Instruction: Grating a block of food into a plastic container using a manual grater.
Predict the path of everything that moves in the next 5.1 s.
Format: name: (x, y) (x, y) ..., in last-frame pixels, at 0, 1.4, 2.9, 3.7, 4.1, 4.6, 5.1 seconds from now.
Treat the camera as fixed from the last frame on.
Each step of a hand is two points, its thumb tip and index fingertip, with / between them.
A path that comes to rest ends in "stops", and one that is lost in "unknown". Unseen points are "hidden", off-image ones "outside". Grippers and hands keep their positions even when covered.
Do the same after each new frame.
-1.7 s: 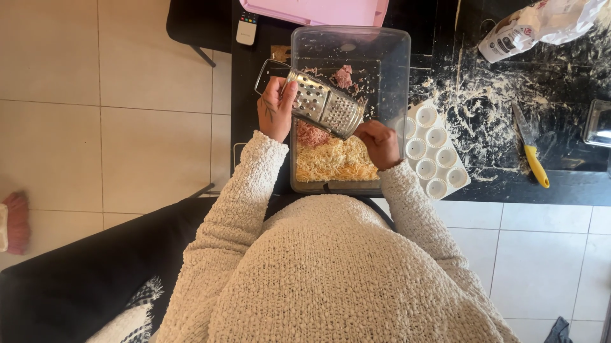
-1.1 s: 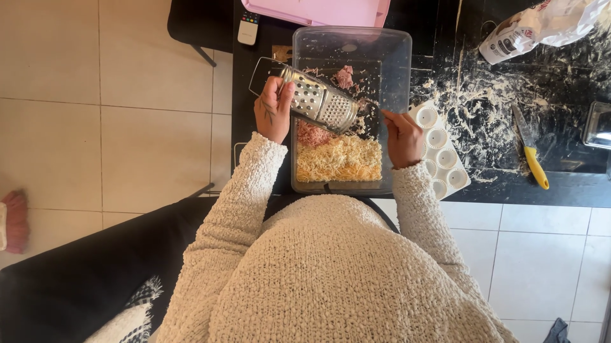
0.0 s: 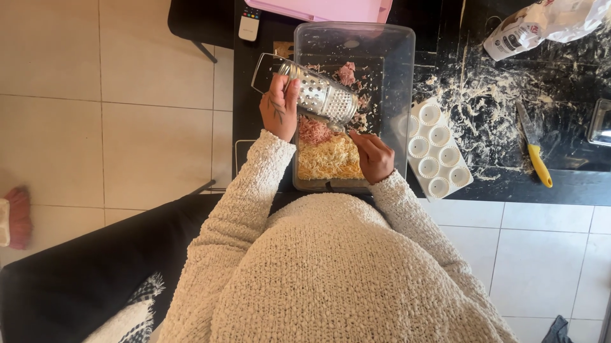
metal cylindrical grater: (318, 94) (323, 98) (324, 98) (337, 99) (337, 100) (328, 96) (331, 101)
small metal spoon: (340, 129) (350, 128) (359, 124) (370, 121) (376, 120) (374, 111) (369, 102)
left hand: (297, 80)/(292, 88) (291, 77)/(292, 87) (294, 78)/(293, 88) (310, 79)/(303, 84) (311, 78)/(305, 86) (331, 93)/(323, 91) (332, 105)/(327, 101)
right hand: (358, 139)/(352, 132) (363, 129)/(358, 122) (367, 126)/(363, 126) (370, 125)/(368, 121) (379, 121)/(376, 116) (379, 119)/(378, 116) (378, 120)/(374, 107)

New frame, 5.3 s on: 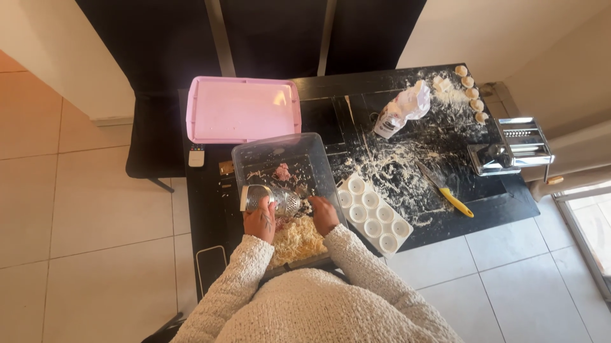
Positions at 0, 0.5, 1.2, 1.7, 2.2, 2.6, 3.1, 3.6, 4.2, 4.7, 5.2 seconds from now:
metal cylindrical grater: (272, 200) (272, 200) (274, 212) (276, 214) (278, 215) (276, 216) (276, 215) (279, 217) stops
small metal spoon: (305, 202) (304, 202) (304, 205) (301, 184) (276, 172) stops
pink chunk of ham: (283, 171) (283, 171) (283, 171) (283, 171) (283, 171) (283, 171) (283, 182) (297, 188) (299, 203) (304, 196) (293, 179)
left hand: (274, 203)/(268, 200) (274, 203)/(261, 188) (249, 199)/(242, 190) (247, 202)/(249, 196) (249, 206)/(252, 202) (250, 207)/(254, 205) (250, 207)/(255, 205) (252, 209)/(255, 207) (258, 213)/(257, 208) stops
right hand: (317, 205)/(311, 195) (315, 207)/(308, 198) (315, 209)/(309, 198) (319, 194)/(316, 189) (293, 168)/(287, 166) (296, 164)/(292, 160) (285, 185)/(284, 179) (300, 185)/(300, 178) (299, 207)/(302, 200) (305, 197)/(306, 190) (293, 175)/(302, 165)

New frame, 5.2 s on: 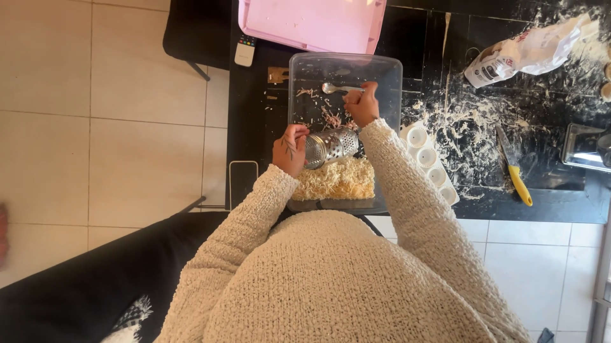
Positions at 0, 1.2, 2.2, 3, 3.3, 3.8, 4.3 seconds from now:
right hand: (350, 95)/(364, 86) (347, 126)/(342, 122) (355, 156)/(343, 123) (350, 137)/(343, 128) (343, 133)/(346, 124) (341, 131)/(340, 128) (345, 126)/(348, 123)

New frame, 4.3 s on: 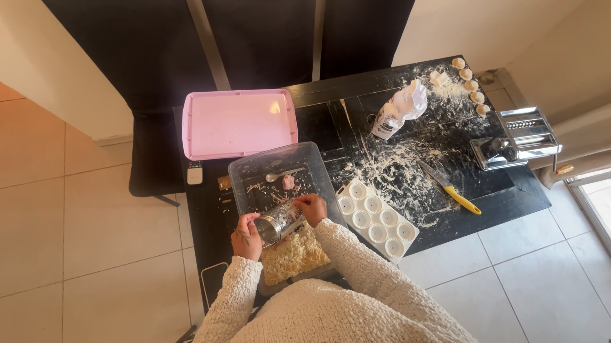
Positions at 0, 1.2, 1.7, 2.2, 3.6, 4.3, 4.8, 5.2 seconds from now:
right hand: (296, 202)/(297, 199) (292, 207)/(293, 204) (291, 211)/(293, 207) (290, 208)/(294, 208) (304, 205)/(301, 204) (303, 204)/(310, 198) (309, 215)/(297, 206) (315, 226)/(295, 205)

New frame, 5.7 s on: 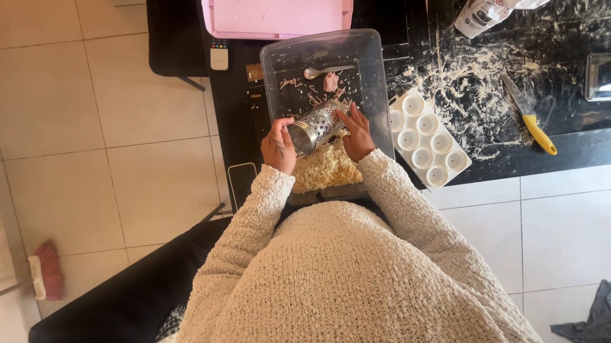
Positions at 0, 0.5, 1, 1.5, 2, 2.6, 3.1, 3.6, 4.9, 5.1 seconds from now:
right hand: (349, 137)/(337, 109) (346, 132)/(342, 119) (339, 130)/(340, 116) (337, 133)/(334, 109) (342, 129)/(334, 113) (344, 124)/(337, 113) (345, 127)/(333, 113) (347, 125)/(343, 123) (345, 140)/(343, 111) (347, 142)/(331, 110)

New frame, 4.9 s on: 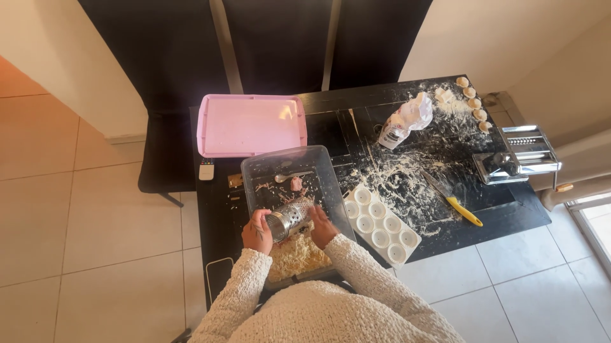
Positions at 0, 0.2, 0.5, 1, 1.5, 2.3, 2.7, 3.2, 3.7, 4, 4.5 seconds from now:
left hand: (262, 216)/(267, 213) (263, 215)/(267, 212) (265, 218)/(269, 214) (268, 219)/(271, 215) (269, 222)/(272, 216) (268, 221)/(271, 216) (266, 221)/(270, 216) (257, 218)/(264, 217) (259, 216)/(265, 216) (261, 219)/(267, 217) (272, 223)/(271, 218)
right hand: (317, 230)/(312, 205) (319, 230)/(302, 204) (318, 230)/(302, 206) (331, 224)/(315, 203) (326, 217)/(302, 201) (334, 229)/(320, 206) (327, 225)/(319, 207) (325, 206)/(318, 201) (327, 203)/(314, 199) (319, 207)/(309, 207) (318, 190)/(315, 186)

